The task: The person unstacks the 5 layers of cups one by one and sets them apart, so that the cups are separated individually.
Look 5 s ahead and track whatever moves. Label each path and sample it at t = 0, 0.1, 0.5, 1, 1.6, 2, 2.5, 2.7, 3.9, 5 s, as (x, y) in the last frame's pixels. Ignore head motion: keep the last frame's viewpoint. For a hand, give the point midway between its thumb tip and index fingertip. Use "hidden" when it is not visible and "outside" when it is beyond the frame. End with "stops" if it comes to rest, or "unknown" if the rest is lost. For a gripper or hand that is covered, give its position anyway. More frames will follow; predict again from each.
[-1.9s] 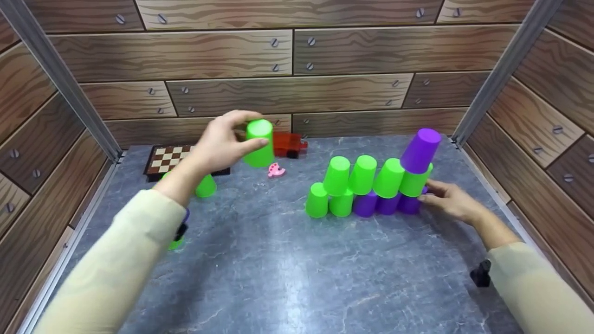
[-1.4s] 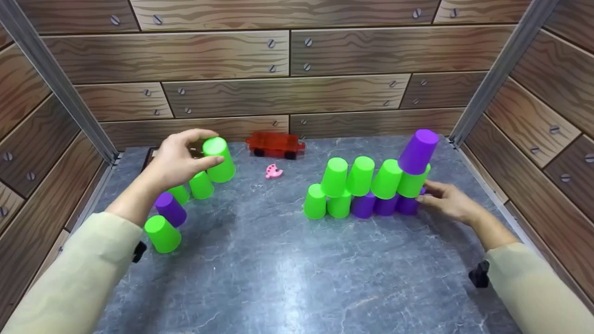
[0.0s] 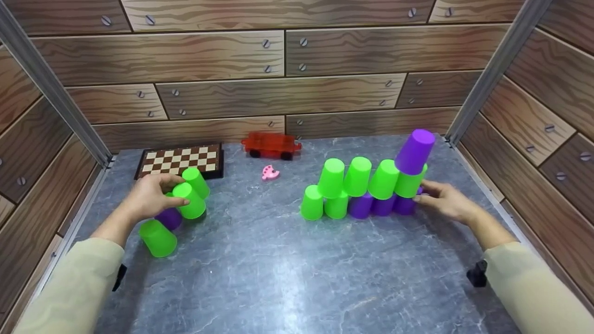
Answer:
purple plastic cup: (415, 152) (415, 152) (415, 152) (415, 152) (415, 152) (415, 152) (415, 152) (415, 152) (416, 150) (327, 144)
left hand: (200, 196) (199, 197) (201, 198) (203, 199) (202, 200) (200, 198) (210, 177) (243, 161) (429, 145) (341, 135)

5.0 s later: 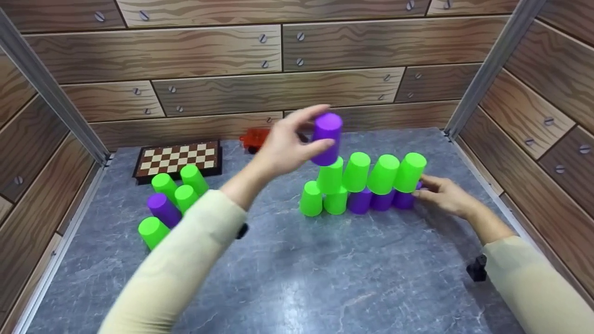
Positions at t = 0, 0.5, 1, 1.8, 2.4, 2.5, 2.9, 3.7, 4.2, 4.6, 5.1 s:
purple plastic cup: (326, 139) (258, 148) (213, 181) (186, 219) (185, 223) (185, 223) (184, 225) stops
left hand: (339, 131) (271, 142) (223, 177) (196, 215) (195, 218) (195, 219) (195, 222) (197, 225) (192, 217) (214, 192) (304, 164)

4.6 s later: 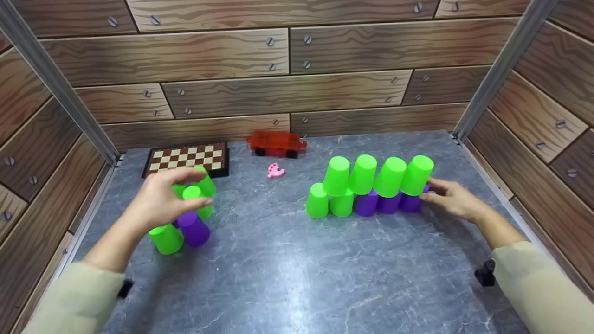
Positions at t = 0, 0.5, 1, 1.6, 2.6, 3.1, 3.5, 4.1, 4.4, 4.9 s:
green plastic cup: (337, 176) (337, 176) (337, 176) (336, 176) (246, 161) (232, 169) (226, 175) stops
left hand: (222, 193) (310, 166) (348, 167) (351, 170) (263, 160) (244, 167) (238, 173) (236, 175) (236, 176) (238, 167)

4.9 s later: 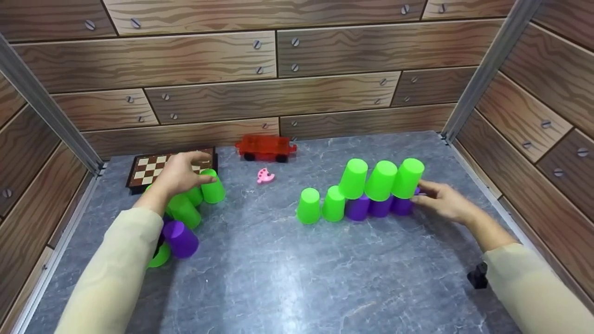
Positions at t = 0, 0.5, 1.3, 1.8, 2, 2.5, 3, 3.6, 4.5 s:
green plastic cup: (353, 179) (353, 179) (354, 179) (342, 177) (321, 176) (261, 183) (220, 194) (208, 205) (208, 208)
left hand: (226, 173) (283, 165) (367, 171) (354, 172) (335, 173) (277, 176) (235, 189) (223, 199) (223, 202)

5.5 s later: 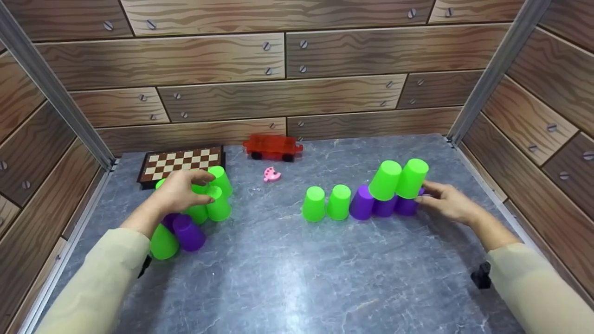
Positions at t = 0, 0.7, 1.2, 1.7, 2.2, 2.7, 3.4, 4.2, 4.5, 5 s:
green plastic cup: (385, 180) (385, 180) (385, 180) (387, 181) (360, 173) (289, 183) (224, 206) (217, 220) (215, 224) (215, 226)
left hand: (226, 193) (317, 166) (391, 169) (399, 174) (373, 167) (304, 177) (239, 202) (229, 218) (227, 221) (227, 223)

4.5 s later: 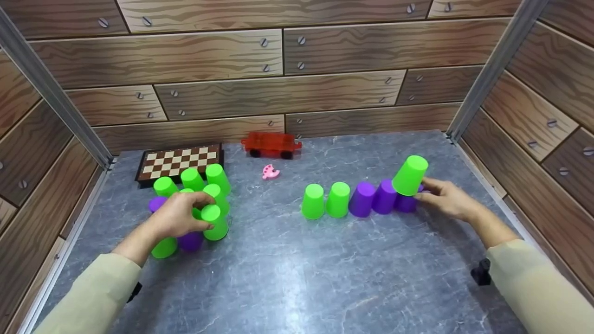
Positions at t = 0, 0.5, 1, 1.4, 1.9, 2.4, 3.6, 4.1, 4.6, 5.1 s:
green plastic cup: (410, 175) (410, 175) (410, 175) (410, 175) (410, 175) (410, 175) (392, 165) (308, 142) (260, 155) (244, 166)
left hand: (226, 220) (226, 222) (224, 220) (224, 205) (278, 169) (384, 151) (404, 157) (324, 137) (275, 152) (256, 163)

